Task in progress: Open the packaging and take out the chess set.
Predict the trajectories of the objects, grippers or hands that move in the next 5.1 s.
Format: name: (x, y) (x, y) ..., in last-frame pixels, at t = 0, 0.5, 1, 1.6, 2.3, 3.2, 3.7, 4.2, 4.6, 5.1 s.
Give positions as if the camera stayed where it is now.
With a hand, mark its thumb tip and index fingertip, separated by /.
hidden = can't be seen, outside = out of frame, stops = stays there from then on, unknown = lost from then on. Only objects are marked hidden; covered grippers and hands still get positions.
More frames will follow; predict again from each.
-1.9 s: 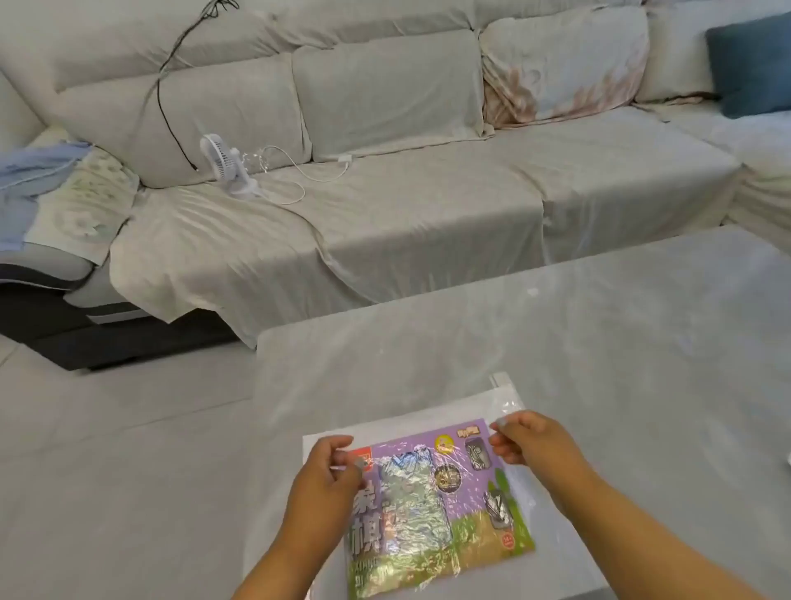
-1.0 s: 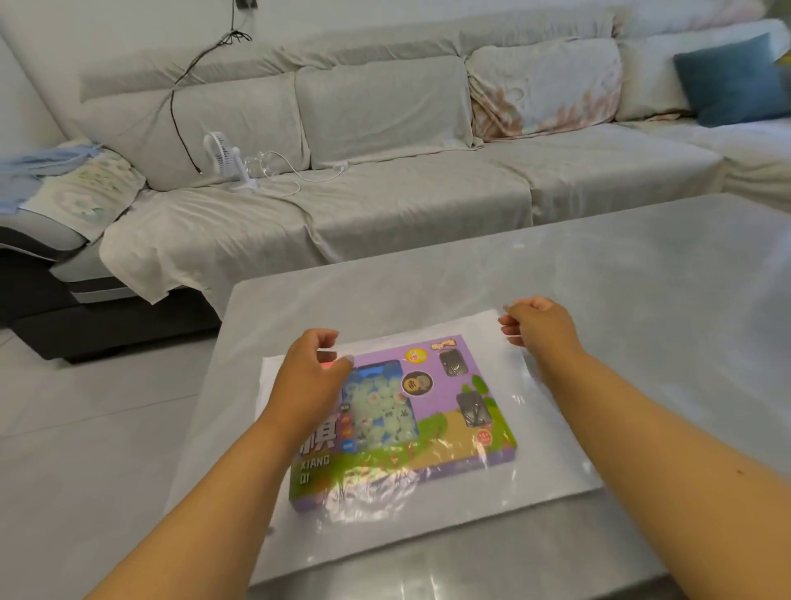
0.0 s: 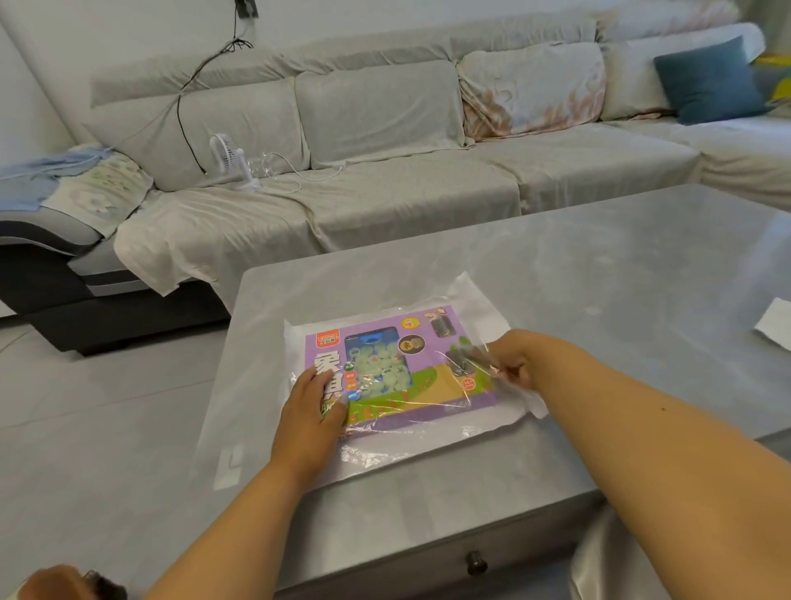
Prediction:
white and clear plastic bag: (402, 377) (401, 377) (413, 385) (404, 383) (396, 374) (384, 401) (628, 256) (691, 288) stops
purple chess set box: (395, 369) (434, 352) (472, 379) (568, 322) (625, 248) (403, 298) (430, 291) (504, 313) (496, 325) (438, 350)
blue chess piece case with clear lid: (378, 364) (412, 345) (456, 370) (542, 314) (609, 230) (379, 292) (404, 286) (475, 308) (469, 315) (414, 343)
metal ring puzzle: (441, 327) (473, 299) (513, 323) (618, 277) (716, 229) (444, 247) (470, 240) (538, 275) (533, 284) (481, 312)
twisted metal wire puzzle: (460, 361) hidden hidden (644, 316) (705, 268) (469, 274) (498, 268) (569, 298) (564, 311) (501, 346)
left hand: (341, 391)/(329, 367) (341, 391)/(322, 369) (345, 394)/(331, 381) (338, 398)/(324, 384) (374, 341)/(362, 329) (342, 332)/(347, 331) (369, 323)/(376, 320) (452, 332)/(455, 333) (442, 346)/(444, 347) (376, 380)/(380, 376)
right hand: (468, 363)/(486, 371) (479, 332)/(491, 338) (537, 354)/(541, 360) (630, 311)/(636, 309) (700, 257)/(724, 262) (482, 367)/(507, 361) (699, 331)/(704, 324) (720, 322)/(721, 338) (573, 305)/(571, 322) (503, 346)/(523, 348)

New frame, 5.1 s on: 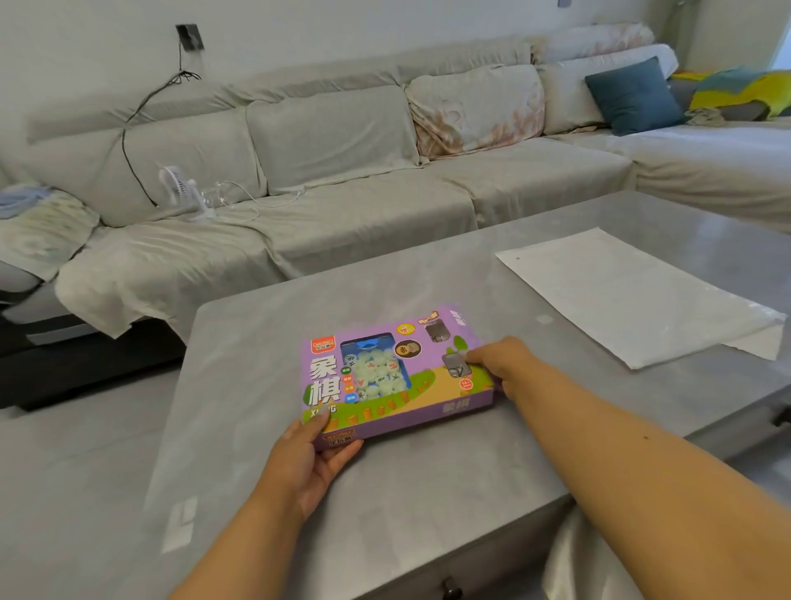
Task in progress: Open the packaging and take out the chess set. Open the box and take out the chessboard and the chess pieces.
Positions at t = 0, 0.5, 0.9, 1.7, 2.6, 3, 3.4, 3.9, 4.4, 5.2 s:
purple chess set box: (395, 374) (394, 377) (395, 373) (364, 364) (283, 342) (379, 316) (444, 279) (464, 262) stops
clear plastic tray: hidden hidden hidden (418, 359) (427, 371) (423, 404) (423, 404) (412, 403) (426, 402) (423, 399)
blue chess piece case with clear lid: (374, 367) (376, 368) (377, 361) (388, 354) (418, 364) (398, 393) (398, 393) (395, 392) (408, 391) (410, 388)
metal ring puzzle: (438, 330) hidden hidden (467, 338) (481, 334) (471, 340) (461, 346) (461, 346) (461, 346) (468, 345)
twisted metal wire puzzle: (456, 364) (453, 367) (452, 366) (477, 366) (493, 364) (482, 375) stops
white chessboard sheet with red grid: hidden hidden hidden hidden (455, 349) (446, 366) stops
left hand: (333, 411)/(338, 407) (326, 404)/(337, 404) (316, 393)/(330, 395) (325, 379)/(324, 381) (266, 362)/(265, 362) (336, 327)/(341, 332) (372, 302)/(367, 308) (342, 351)/(331, 338) (343, 376)/(335, 355) (342, 384)/(349, 367)
right hand: (459, 363)/(479, 363) (474, 366)/(477, 369) (475, 370)/(486, 367) (479, 346)/(470, 348) (496, 345)/(493, 339) (446, 286)/(446, 311) (481, 289)/(492, 280) (493, 274)/(490, 276) (483, 343)/(482, 350) (457, 346)/(459, 347)

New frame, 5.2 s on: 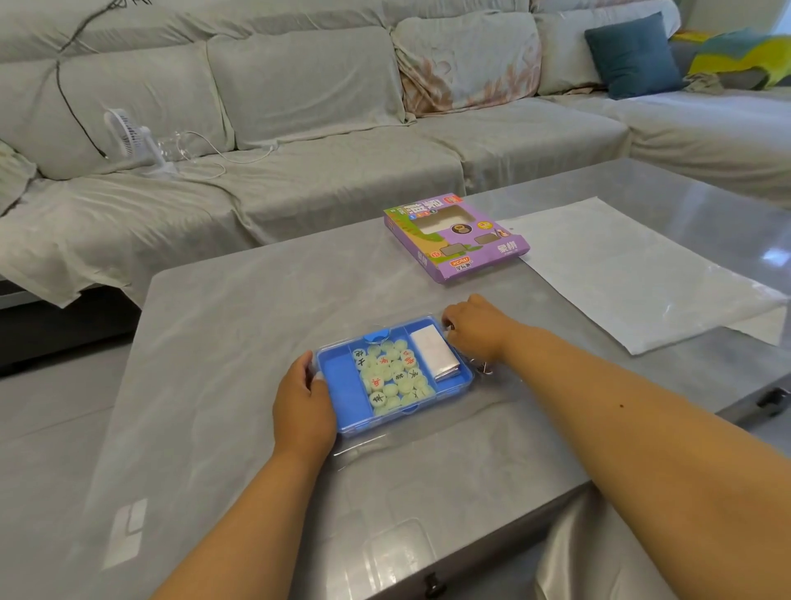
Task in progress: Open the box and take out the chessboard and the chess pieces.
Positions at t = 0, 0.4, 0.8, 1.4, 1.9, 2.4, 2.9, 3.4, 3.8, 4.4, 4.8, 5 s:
metal ring puzzle: (461, 328) (466, 328) (470, 315) (475, 295) (498, 281) (513, 278) stops
twisted metal wire puzzle: (483, 366) (483, 366) (483, 366) (483, 366) (483, 366) (485, 362) (496, 346) (503, 277) (502, 285) stops
white chessboard sheet with red grid: (434, 350) (434, 350) (434, 350) (434, 350) (434, 350) (434, 350) (434, 350) (434, 350) (434, 350) (443, 353) (449, 355) (453, 357)
left hand: (318, 371)/(325, 350) (319, 367)/(327, 349) (323, 361)/(331, 345) (323, 362)/(338, 349) (325, 359)/(337, 347) (322, 364)/(336, 356) (323, 366)/(331, 350) (327, 361)/(340, 353) (325, 365)/(337, 355) (315, 363)/(326, 346) (319, 366)/(335, 347) (323, 361)/(349, 371)
right hand: (447, 326)/(449, 327) (465, 331)/(458, 332) (461, 327)/(460, 331) (471, 289)/(468, 304) (512, 290)/(507, 280) (477, 390)/(473, 360) (493, 358)/(489, 359) (512, 283)/(506, 278) (421, 349)/(421, 317) (365, 339)/(383, 324) (368, 306)/(395, 315) (358, 295)/(390, 308)

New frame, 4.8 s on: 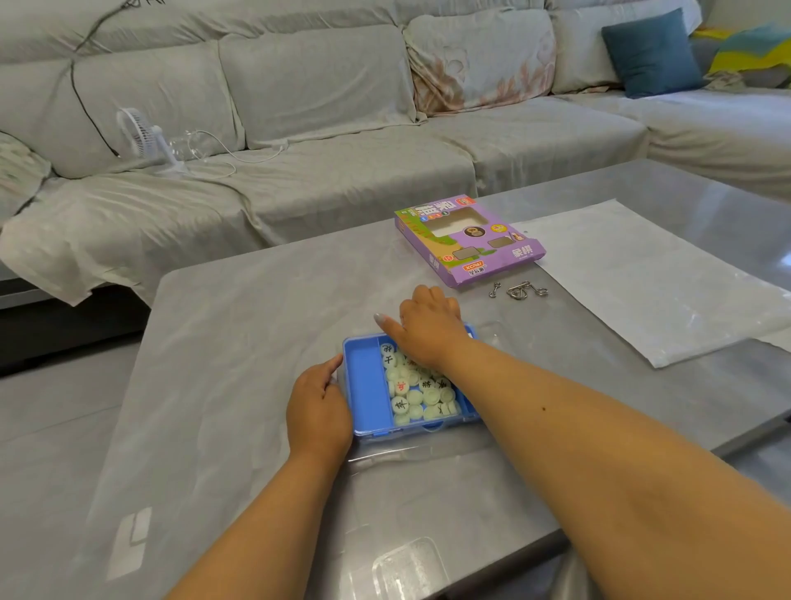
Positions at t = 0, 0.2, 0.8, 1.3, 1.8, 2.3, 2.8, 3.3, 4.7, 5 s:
clear plastic tray: (418, 396) (421, 403) (437, 405) (437, 405) (437, 405) (444, 403) (434, 390) (416, 313) (371, 253) (371, 253)
blue chess piece case with clear lid: (412, 381) (414, 372) (342, 329) (331, 336) (330, 335) (314, 333) (299, 332) (296, 333) (358, 345) (393, 376)
small instruction leaflet: hidden hidden (427, 387) (429, 350) (503, 286) (493, 287) stops
white chessboard sheet with red grid: (464, 366) (467, 367) (374, 282) (356, 290) (356, 290) (332, 284) (313, 281) (310, 283) (397, 308) (438, 353)
left hand: (328, 373)/(344, 353) (332, 368)/(358, 379) (295, 351)/(314, 348) (295, 361)/(308, 354) (293, 362)/(304, 355) (279, 365)/(291, 353) (269, 368)/(278, 354) (271, 367)/(279, 358) (310, 361)/(332, 355) (335, 368)/(355, 374)
right hand: (379, 312)/(406, 321) (369, 301)/(401, 314) (468, 256)/(471, 265) (439, 340)/(445, 350) (518, 290)/(521, 297) (501, 337)/(509, 335) (501, 336)/(518, 330) (466, 322)/(487, 309) (404, 304)/(409, 309) (440, 341)/(452, 332)

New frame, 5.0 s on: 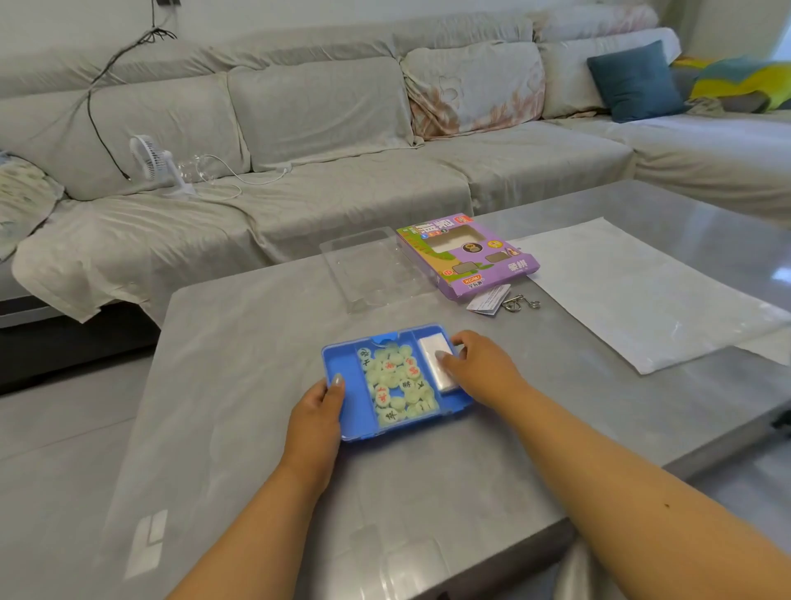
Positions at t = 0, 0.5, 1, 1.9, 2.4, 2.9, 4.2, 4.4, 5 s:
blue chess piece case with clear lid: (395, 382) (396, 422) (405, 439) (403, 435) (404, 430) (413, 420) (323, 377) (320, 383) (320, 383)
white chessboard sheet with red grid: (438, 361) (434, 433) (420, 469) (415, 467) (438, 471) (423, 448) (425, 357) (417, 363) (424, 364)
left hand: (342, 376)/(360, 382) (338, 371)/(311, 362) (381, 384)/(343, 363) (369, 376)/(350, 364) (468, 414)/(385, 370) (409, 358)/(367, 333) (179, 400)/(178, 391) (211, 373)/(185, 365) (413, 380)/(420, 378)
right hand: (439, 350)/(450, 343) (418, 372)/(430, 375) (423, 390)/(423, 385) (442, 393)/(428, 374) (455, 397)/(447, 385) (465, 383)/(456, 377) (448, 361)/(444, 372) (433, 363)/(449, 381) (469, 334)/(449, 346)

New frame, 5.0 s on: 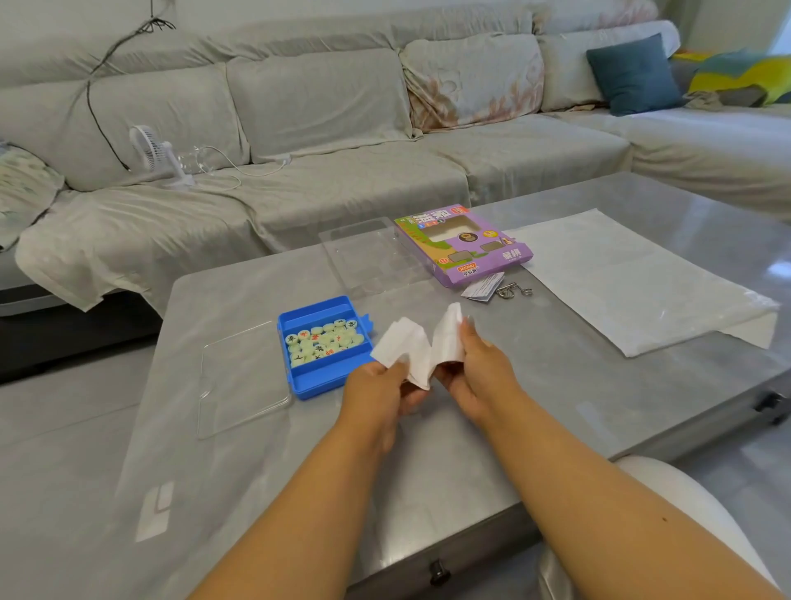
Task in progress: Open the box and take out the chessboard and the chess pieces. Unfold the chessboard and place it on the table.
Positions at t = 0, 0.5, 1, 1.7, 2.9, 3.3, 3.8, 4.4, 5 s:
white chessboard sheet with red grid: (419, 346) (395, 341) (406, 354) (431, 380) (412, 381) (421, 413) (400, 419) (416, 394) (442, 348)
left hand: (407, 359)/(414, 358) (390, 322)/(389, 337) (368, 317)/(366, 330) (333, 304)/(327, 317) (356, 318)/(368, 324) (304, 320)/(309, 335) (279, 347)/(291, 357) (290, 371)/(278, 368) (368, 364)/(351, 339)
right hand: (461, 317)/(442, 328) (393, 347)/(403, 342) (402, 358)/(415, 335) (442, 312)/(435, 323) (443, 318)/(433, 317) (482, 307)/(479, 313) (491, 349)/(491, 344) (497, 319)/(497, 322) (483, 299)/(475, 263)

